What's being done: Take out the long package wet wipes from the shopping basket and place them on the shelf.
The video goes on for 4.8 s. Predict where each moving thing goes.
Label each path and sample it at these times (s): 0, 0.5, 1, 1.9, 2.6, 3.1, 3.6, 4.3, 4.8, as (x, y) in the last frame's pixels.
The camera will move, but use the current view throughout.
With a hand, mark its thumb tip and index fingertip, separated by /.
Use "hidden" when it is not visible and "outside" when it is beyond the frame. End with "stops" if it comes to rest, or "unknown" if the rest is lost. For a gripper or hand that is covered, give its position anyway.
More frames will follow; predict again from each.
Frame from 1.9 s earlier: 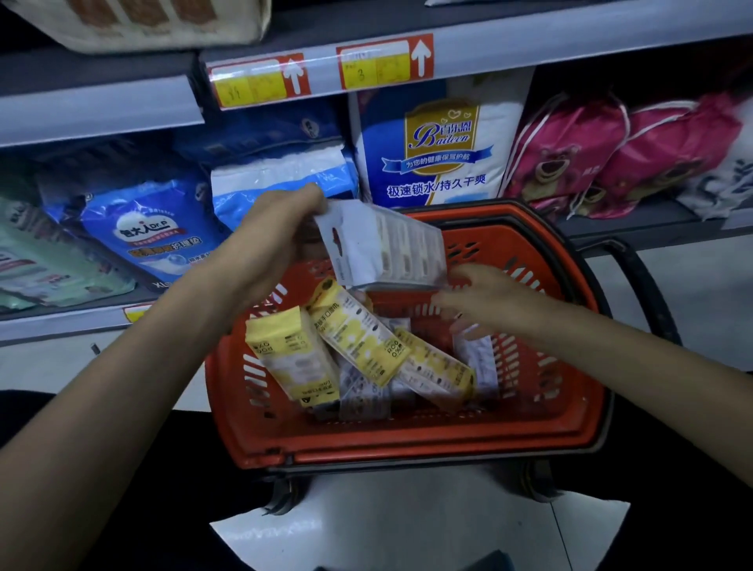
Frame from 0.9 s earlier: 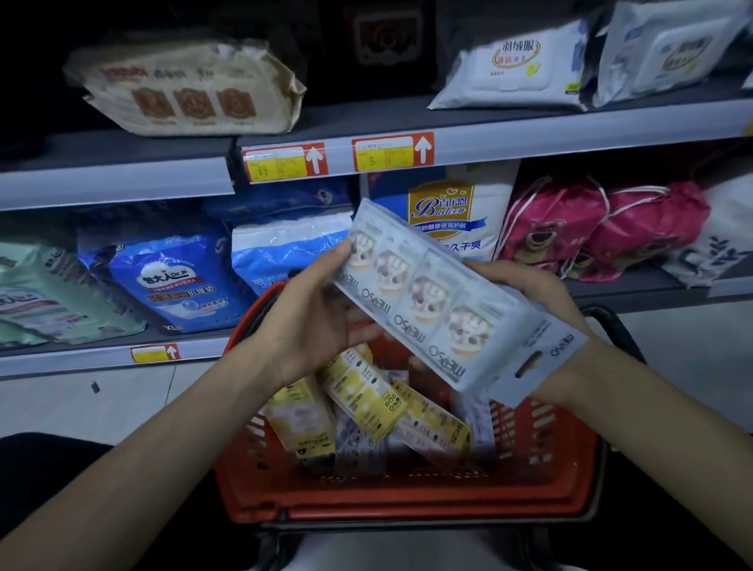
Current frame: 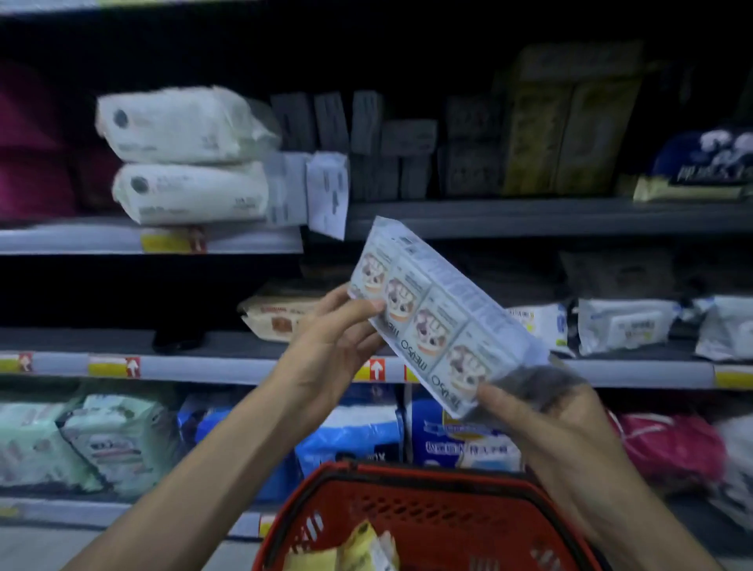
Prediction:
long pale blue wet wipes pack: (445, 320) (413, 124) (377, 195) (372, 208) stops
yellow wet wipes pack: (362, 551) (362, 551) (362, 551) (362, 551) (362, 551) outside outside (372, 553) (368, 550)
left hand: (381, 297)/(383, 278) (368, 212)/(375, 180) (360, 267)/(360, 243) (374, 291)/(369, 260) (421, 514)/(414, 440) outside outside outside outside
right hand: (467, 399)/(485, 356) (379, 159)/(408, 131) (366, 231)/(372, 193) (392, 265)/(428, 199) (475, 544)/(475, 439) outside outside outside outside

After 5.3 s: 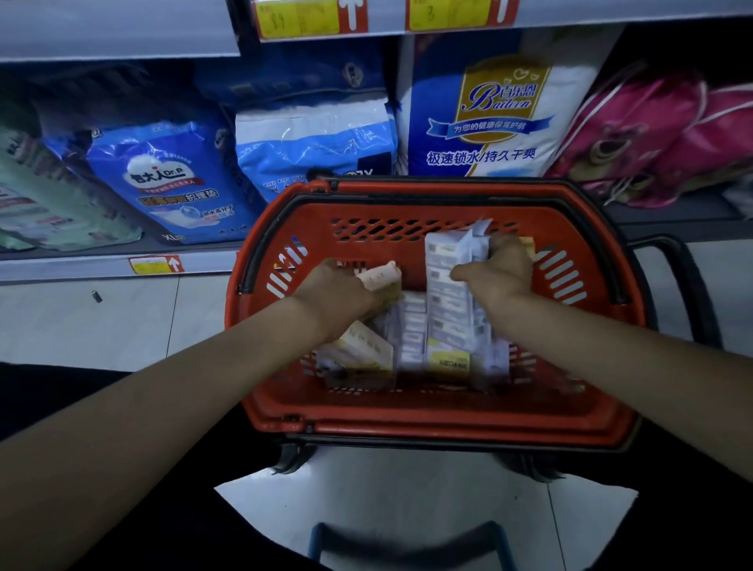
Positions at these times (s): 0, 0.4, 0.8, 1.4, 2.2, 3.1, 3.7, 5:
long pale blue wet wipes pack: (455, 288) (483, 237) (483, 188) (478, 203) outside hidden hidden hidden
yellow wet wipes pack: (376, 283) (383, 292) (420, 309) (420, 309) (420, 309) hidden hidden (378, 298)
left hand: (338, 297)/(361, 300) (421, 258)/(435, 239) (448, 196)/(471, 209) (423, 158)/(444, 213) outside unknown
right hand: (451, 268)/(477, 259) (488, 213)/(491, 183) (537, 125)/(514, 125) (568, 147)/(529, 132) outside unknown

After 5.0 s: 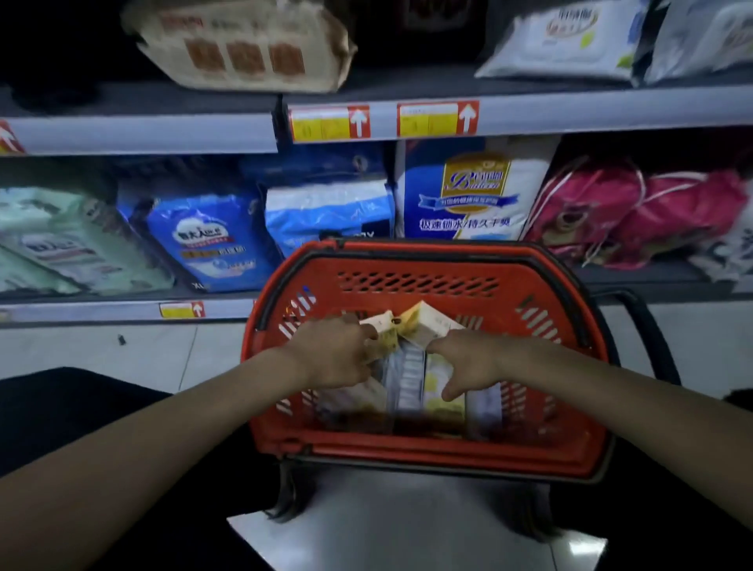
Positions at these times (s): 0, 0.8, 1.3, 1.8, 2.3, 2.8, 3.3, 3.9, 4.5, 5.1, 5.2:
long pale blue wet wipes pack: (408, 379) (408, 379) (393, 369) (458, 285) (464, 258) (443, 246) (478, 235) outside outside outside outside
yellow wet wipes pack: (351, 398) (361, 380) (360, 379) (357, 385) stops
left hand: (373, 369)/(376, 342) (339, 377)/(353, 355) (329, 358)/(342, 344) (356, 322)/(364, 316) (430, 243)/(446, 247) (451, 258)/(445, 222) (430, 261)/(457, 186) (531, 59)/outside outside outside outside
right hand: (441, 393)/(434, 349) (374, 365)/(387, 373) (384, 362)/(409, 367) (453, 293)/(473, 253) (462, 242)/(474, 229) (469, 213)/(464, 213) (474, 220)/(458, 210) (720, 58)/outside outside outside outside

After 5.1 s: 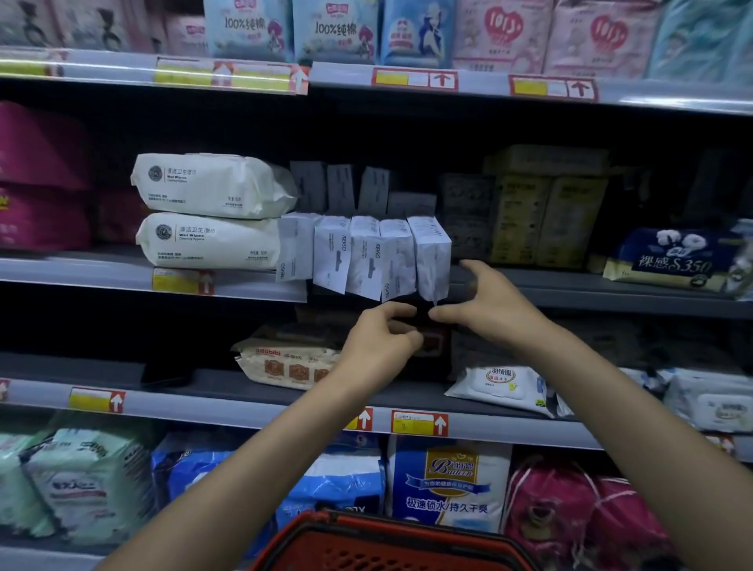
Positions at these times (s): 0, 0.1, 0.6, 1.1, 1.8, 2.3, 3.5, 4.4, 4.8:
long pale blue wet wipes pack: outside outside outside outside outside outside outside (460, 544) (459, 516)
left hand: (417, 336)/(415, 308) (418, 344)/(411, 313) (407, 509)/(401, 438) outside outside outside outside/(413, 565) (398, 520)/(393, 519) (386, 490)/(390, 491)
right hand: (429, 316)/(461, 262) (441, 328)/(474, 268) (452, 521)/(460, 443) outside outside outside outside (511, 546)/(495, 511) (512, 524)/(490, 491)

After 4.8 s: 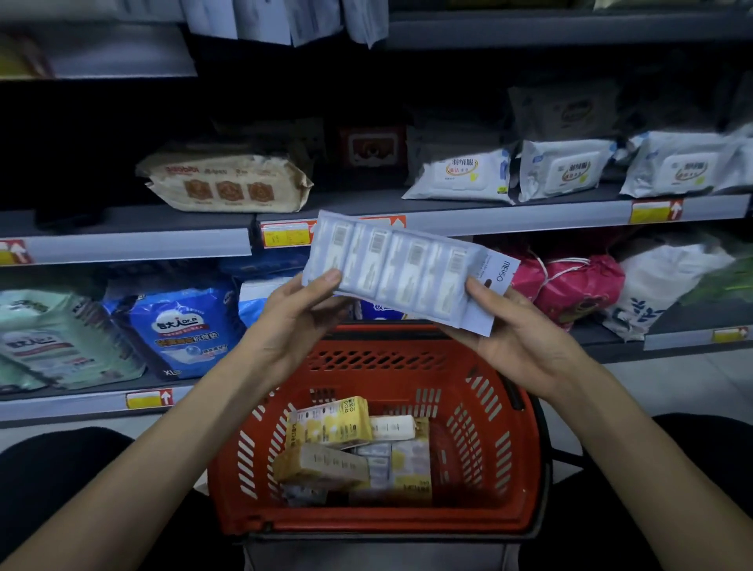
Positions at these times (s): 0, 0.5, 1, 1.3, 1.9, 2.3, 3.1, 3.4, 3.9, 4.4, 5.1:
long pale blue wet wipes pack: (406, 271) (336, 124) outside outside outside stops
long pale blue wet wipes pack: (375, 466) (375, 466) (375, 466) (375, 466) (375, 466) (375, 466) (375, 466) (375, 466) (375, 466) (375, 466) (379, 438)
yellow wet wipes pack: (321, 467) (321, 467) (321, 467) (321, 467) (321, 467) (321, 467) (321, 467) (321, 467) (321, 467) (321, 467) (328, 449)
yellow wet wipes pack: (328, 424) (328, 424) (328, 424) (328, 424) (328, 424) (328, 424) (328, 424) (342, 424) (330, 423) (331, 422) (342, 407)
yellow wet wipes pack: (411, 464) (411, 464) (411, 464) (411, 464) (411, 464) (411, 464) (411, 464) (411, 464) (411, 464) (411, 464) (415, 423)
left hand: (336, 276)/(340, 275) (235, 106)/(254, 129) outside outside outside outside (332, 406)/(337, 303) (341, 460)/(348, 402) (294, 466)/(314, 445) (306, 456)/(313, 431) (307, 436)/(312, 426)
right hand: (465, 285)/(446, 265) (407, 208)/(396, 151) outside outside outside outside (396, 426)/(378, 296) (397, 469)/(395, 430) (367, 493)/(364, 492) (383, 512)/(374, 511) (402, 461)/(395, 469)

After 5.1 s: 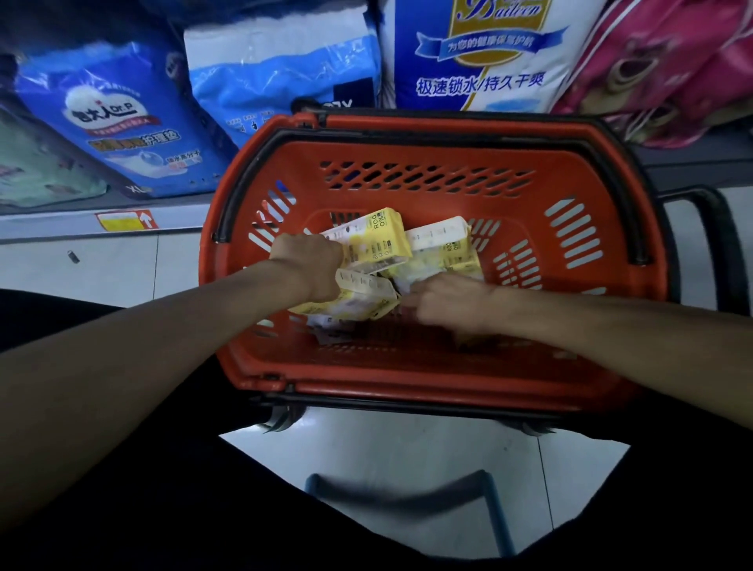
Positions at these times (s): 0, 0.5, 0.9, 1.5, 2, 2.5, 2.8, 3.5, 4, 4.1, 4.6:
long pale blue wet wipes pack: (412, 280) (409, 235) (433, 109) (428, 94) (483, 157) (483, 132) (420, 84) outside hidden hidden hidden
yellow wet wipes pack: (351, 295) (355, 328) (355, 328) (355, 328) (355, 328) (355, 328) (355, 328) hidden hidden hidden hidden
yellow wet wipes pack: (365, 241) (344, 270) (362, 261) (362, 261) (362, 261) (362, 261) (362, 261) (362, 261) hidden hidden hidden
yellow wet wipes pack: (459, 266) (508, 324) (508, 324) (508, 324) (508, 324) (508, 324) (508, 324) (508, 324) hidden hidden hidden
left hand: (323, 279)/(328, 264) (373, 212)/(365, 247) (377, 63)/(410, 122) (377, 56)/(376, 46) (480, 117)/(477, 109) (486, 109)/(484, 123) (433, 37)/(456, 68) unknown
right hand: (438, 306)/(428, 312) (421, 171)/(420, 168) outside (598, 70)/(569, 87) (565, 55)/(494, 99) (516, 101)/(509, 46) (509, 74)/outside unknown

